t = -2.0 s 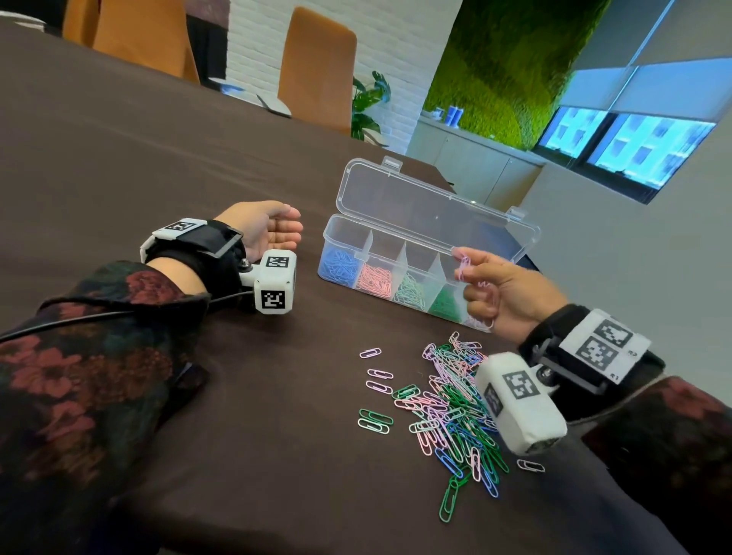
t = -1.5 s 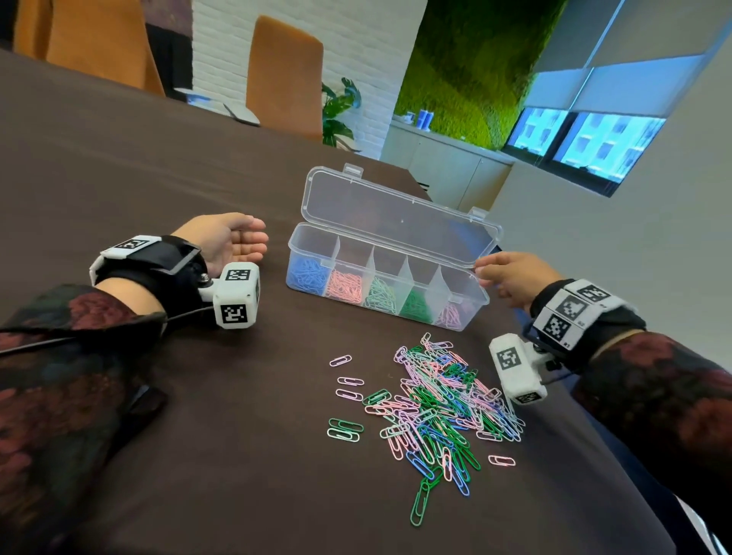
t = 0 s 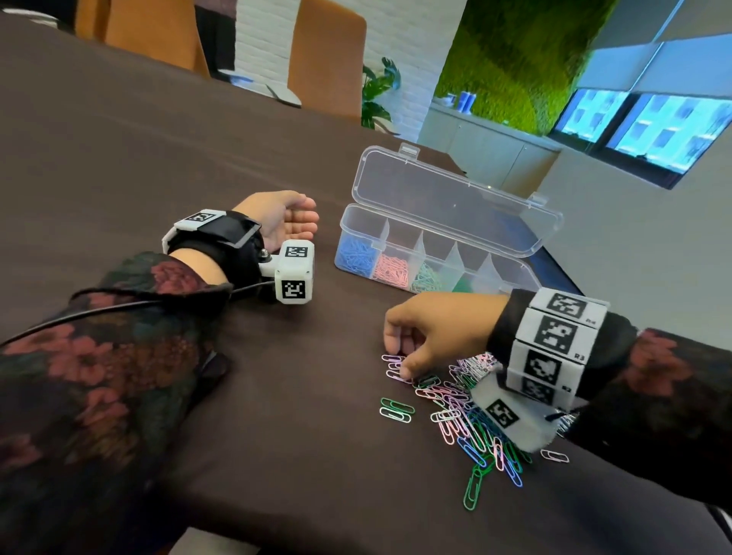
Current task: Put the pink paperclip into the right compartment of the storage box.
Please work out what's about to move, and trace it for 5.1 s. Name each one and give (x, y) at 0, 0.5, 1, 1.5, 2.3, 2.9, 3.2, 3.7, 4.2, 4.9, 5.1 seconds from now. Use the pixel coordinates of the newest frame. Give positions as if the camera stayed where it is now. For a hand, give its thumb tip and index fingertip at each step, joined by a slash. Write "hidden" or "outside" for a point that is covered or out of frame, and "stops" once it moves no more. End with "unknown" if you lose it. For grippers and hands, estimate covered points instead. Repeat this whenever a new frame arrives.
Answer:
pink paperclip: hidden hidden hidden hidden (450, 328) (477, 287) (477, 299) (499, 301) (531, 263) hidden hidden
right hand: (394, 374)/(389, 350) (395, 384)/(400, 379) (500, 264)/(514, 266) (482, 312)/(476, 305) (451, 331)/(458, 330) (476, 293)/(461, 275) (481, 294)/(465, 286) (497, 278)/(483, 281) (592, 227)/(538, 239) (448, 365)/(443, 351) (453, 354)/(451, 350)

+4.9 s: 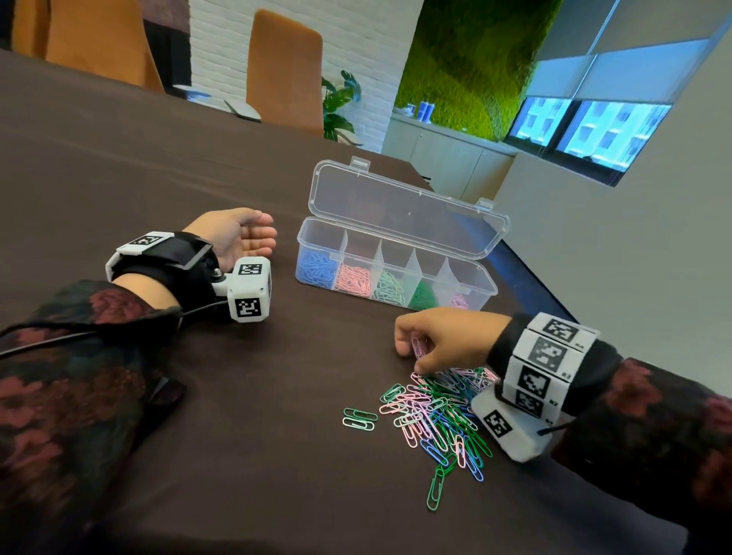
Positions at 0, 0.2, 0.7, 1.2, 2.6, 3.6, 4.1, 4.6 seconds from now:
pink paperclip: (419, 347) (419, 349) (428, 335) hidden hidden hidden hidden hidden
pink paperclip: hidden hidden hidden hidden hidden (423, 407) (423, 397) (461, 294)
right hand: (412, 368)/(405, 355) (416, 357)/(413, 353) (430, 336)/(423, 333) (484, 272)/(480, 257) (416, 392)/(412, 380) (421, 405)/(421, 400) (424, 395)/(431, 394) (459, 297)/(447, 290)

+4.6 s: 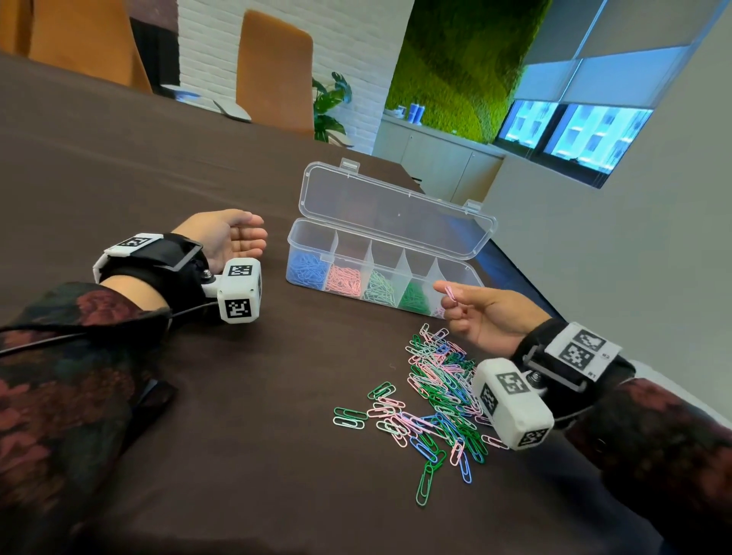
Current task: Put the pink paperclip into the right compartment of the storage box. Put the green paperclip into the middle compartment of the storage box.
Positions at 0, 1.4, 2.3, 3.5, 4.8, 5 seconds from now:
green paperclip: (350, 413) (350, 413) (345, 413) (435, 345) hidden hidden
left hand: (253, 215)/(264, 224) (247, 212)/(258, 218) (338, 417)/(344, 403) (445, 371)/(435, 352) (477, 379)/(489, 392) (492, 387)/(475, 391)
right hand: (447, 296)/(436, 290) (537, 261)/(540, 258) (520, 280)/(514, 279) stops

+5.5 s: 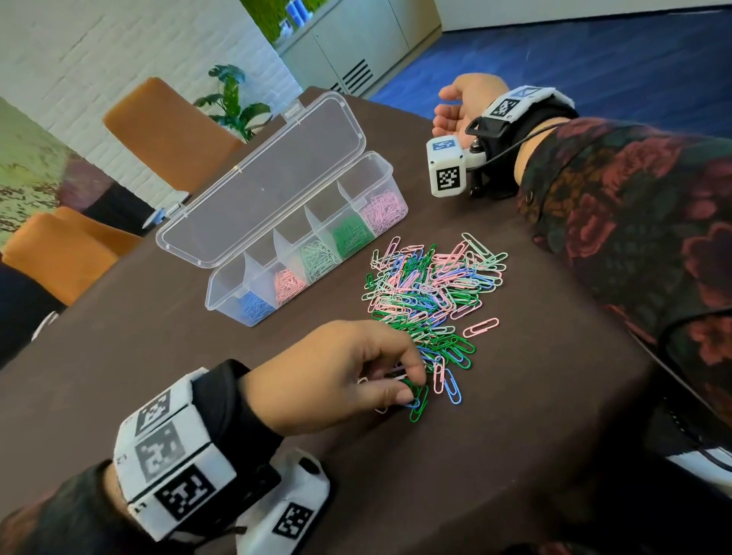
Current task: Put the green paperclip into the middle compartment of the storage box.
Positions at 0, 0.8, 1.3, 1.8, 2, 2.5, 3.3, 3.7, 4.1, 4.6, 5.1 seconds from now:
bunch of green paperclips: (367, 345) (362, 335) (356, 316) (351, 299) (349, 292) (346, 285) (341, 274) (343, 284) (348, 278) (354, 269) (397, 270)
left hand: (416, 396)/(424, 381) (370, 334)/(383, 317) (436, 386)/(412, 377) (401, 340)/(380, 324) (365, 290)/(348, 285) (378, 298)/(367, 299) (358, 273)/(352, 271) (376, 281)/(362, 280) (395, 326)/(388, 316) (374, 264)/(362, 260) (426, 307)/(425, 290)

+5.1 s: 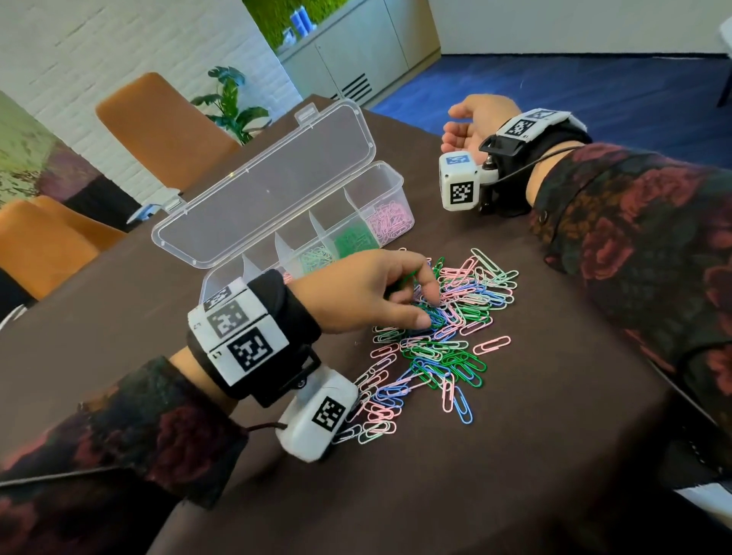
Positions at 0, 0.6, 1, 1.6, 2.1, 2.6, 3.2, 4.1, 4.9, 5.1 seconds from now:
bunch of green paperclips: (406, 283) (383, 255) (313, 239) (311, 212) hidden hidden hidden hidden hidden hidden
small bunch of green paperclips: hidden hidden hidden hidden (381, 261) (382, 261) (368, 297) (339, 293) hidden hidden
pale green paperclip: hidden hidden hidden hidden hidden hidden hidden hidden (375, 324) (359, 313)
left hand: (434, 322)/(433, 304) (387, 261)/(379, 262) (324, 229)/(312, 228) (263, 171)/(318, 202) (282, 153)/(313, 157) (366, 271)/(396, 237) (372, 284)/(377, 280) (349, 290)/(352, 278) (386, 323)/(371, 321) (364, 316)/(357, 318)

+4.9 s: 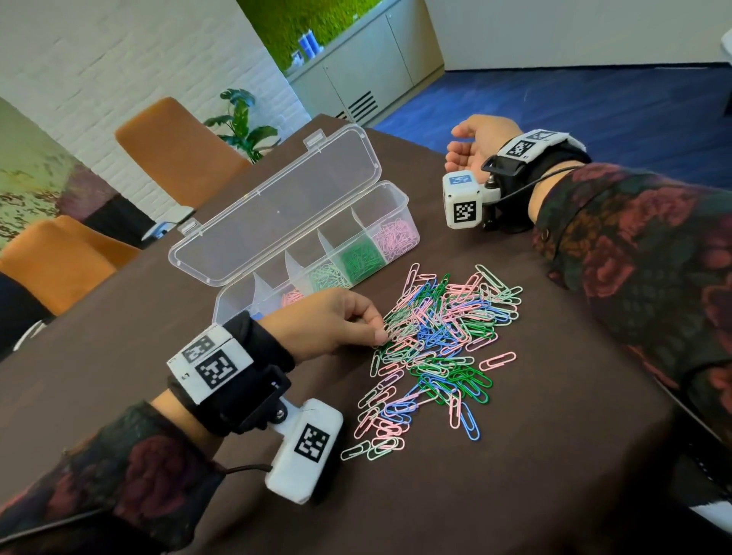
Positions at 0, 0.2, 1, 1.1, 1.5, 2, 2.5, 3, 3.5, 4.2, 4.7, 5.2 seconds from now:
small bunch of green paperclips: hidden hidden hidden hidden (365, 315) (352, 297) (349, 280) (347, 262) (319, 232) hidden hidden hidden
pale green paperclip: (382, 341) (366, 330) hidden hidden hidden hidden hidden hidden hidden hidden hidden hidden
left hand: (393, 339)/(378, 338) (371, 334)/(364, 335) (389, 333)/(384, 338) (388, 334)/(382, 338) (366, 322)/(357, 317) (380, 288)/(382, 287) (406, 313)/(394, 310) (354, 245)/(366, 238) (284, 181)/(312, 185) (450, 288)/(434, 281) (432, 294)/(434, 287) (439, 295)/(441, 292)

